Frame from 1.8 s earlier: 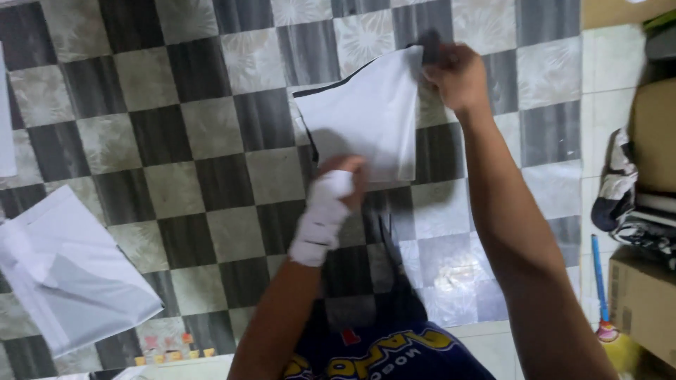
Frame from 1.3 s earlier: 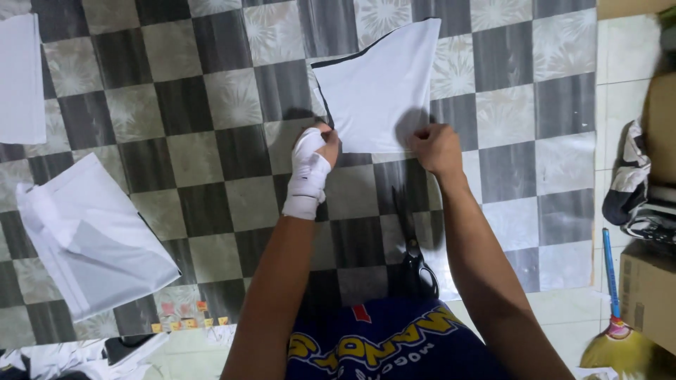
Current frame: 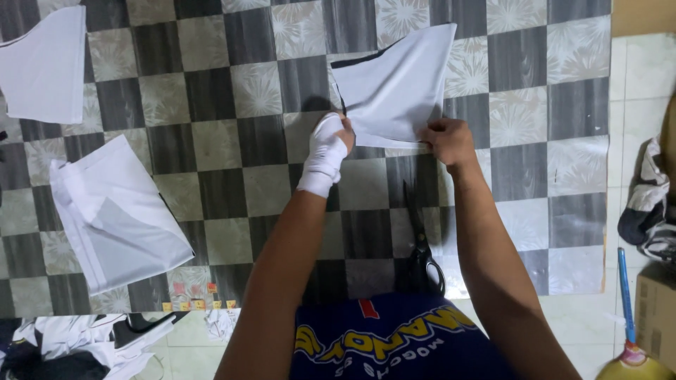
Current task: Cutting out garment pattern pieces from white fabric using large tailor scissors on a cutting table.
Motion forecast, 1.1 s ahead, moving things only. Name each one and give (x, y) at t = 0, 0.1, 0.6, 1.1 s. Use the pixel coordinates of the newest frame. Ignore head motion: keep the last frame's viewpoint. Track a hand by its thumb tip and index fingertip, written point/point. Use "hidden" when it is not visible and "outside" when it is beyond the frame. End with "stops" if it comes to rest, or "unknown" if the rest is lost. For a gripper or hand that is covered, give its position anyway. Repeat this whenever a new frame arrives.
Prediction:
white curved-edge fabric piece: (394, 93) (394, 90) (400, 77) (387, 78)
left hand: (341, 112)/(343, 121) (340, 108)/(346, 111) (334, 38)/(333, 24) (350, 125)/(348, 116)
right hand: (423, 131)/(426, 133) (429, 123)/(430, 126) (474, 14)/(480, 19) (436, 118)/(437, 118)

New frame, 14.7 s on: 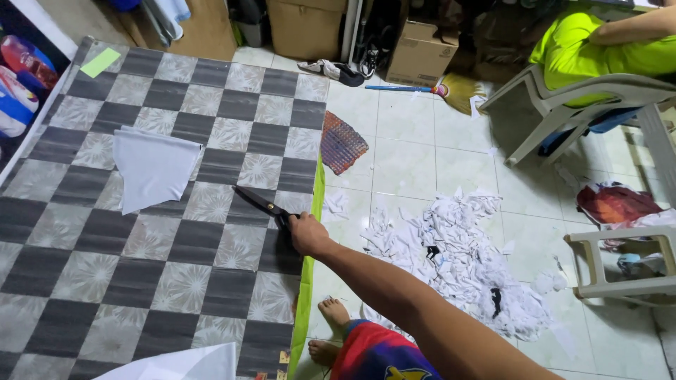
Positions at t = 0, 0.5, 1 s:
folded white fabric sheet: (180, 366) (180, 366) (176, 340)

